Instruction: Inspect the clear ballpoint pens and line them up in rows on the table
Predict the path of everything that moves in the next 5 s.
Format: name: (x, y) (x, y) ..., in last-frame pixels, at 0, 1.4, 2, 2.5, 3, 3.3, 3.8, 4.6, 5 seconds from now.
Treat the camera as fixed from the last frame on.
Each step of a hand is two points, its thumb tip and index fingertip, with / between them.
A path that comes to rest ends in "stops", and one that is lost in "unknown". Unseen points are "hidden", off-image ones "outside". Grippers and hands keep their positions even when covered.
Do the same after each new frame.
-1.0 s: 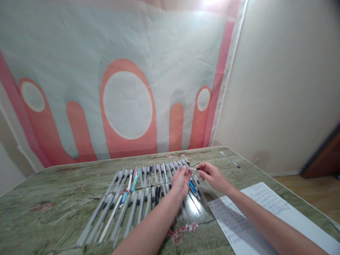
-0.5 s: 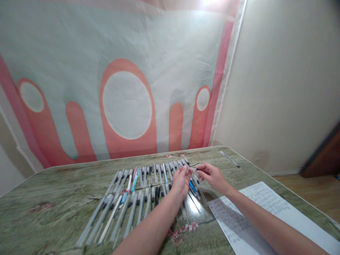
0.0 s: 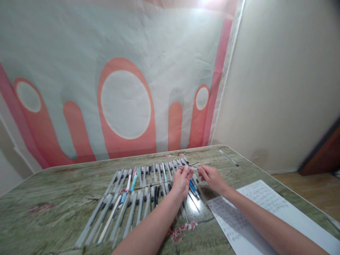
clear ballpoint pen with black end: (189, 168) (188, 167) (190, 168) (225, 163) (241, 188) (236, 183) (234, 181) (244, 188) (242, 185)
white sheet of paper with handwriting: (266, 222) (266, 222) (266, 222) (267, 228) (263, 212) (256, 202) (252, 201) (251, 197) (251, 197)
left hand: (188, 167)/(186, 169) (189, 167)/(188, 169) (190, 167)/(191, 168) (237, 229)/(244, 226) (234, 229)/(235, 225) (222, 206)/(224, 202) (218, 199)/(220, 191) (241, 231)/(235, 212) (241, 231)/(234, 212)
right hand: (200, 169)/(200, 175) (200, 169)/(201, 176) (202, 174)/(197, 168) (222, 165)/(216, 163) (239, 194)/(238, 191) (233, 186)/(232, 181) (230, 185)/(229, 177) (230, 188)/(229, 188) (230, 187)/(232, 192)

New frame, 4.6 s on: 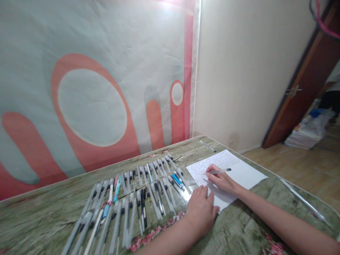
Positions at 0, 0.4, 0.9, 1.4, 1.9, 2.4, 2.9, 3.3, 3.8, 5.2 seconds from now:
clear ballpoint pen with black end: (219, 171) (218, 170) (217, 170) (218, 169) (220, 166) (203, 158) stops
left hand: (220, 209)/(214, 194) (219, 209)/(214, 195) (220, 209)/(214, 195) (220, 209)/(214, 195) (220, 210)/(215, 195) (220, 210)/(214, 197) (186, 168)/(186, 168) (189, 171)/(187, 170) (187, 169)/(188, 168) (192, 169)/(191, 170)
right hand: (209, 174)/(208, 175) (209, 174)/(211, 177) (210, 174)/(212, 177) (210, 175)/(212, 178) (211, 172)/(213, 175) (194, 159)/(195, 162) stops

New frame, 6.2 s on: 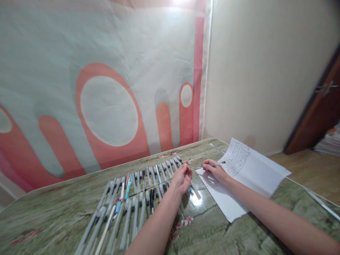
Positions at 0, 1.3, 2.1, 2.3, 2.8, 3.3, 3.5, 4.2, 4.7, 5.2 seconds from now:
clear ballpoint pen with black end: (214, 165) (213, 165) (202, 182) (203, 181) (203, 183) stops
left hand: (187, 165)/(187, 162) (188, 165)/(187, 166) (182, 164)/(186, 168) (183, 164)/(187, 168) (182, 163)/(187, 169) (184, 164)/(189, 171) stops
right hand: (205, 166)/(204, 166) (205, 166)/(203, 165) (200, 181)/(194, 176) (200, 182)/(195, 176) stops

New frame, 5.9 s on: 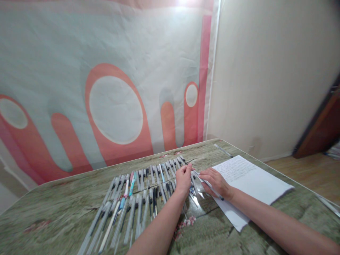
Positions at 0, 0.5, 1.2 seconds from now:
clear ballpoint pen with black end: (208, 185) (208, 184) (216, 168)
left hand: (191, 165)/(194, 170) (192, 166)/(196, 171) (206, 193)/(210, 191)
right hand: (204, 183)/(199, 179) (204, 183)/(199, 179) (212, 164)/(209, 161)

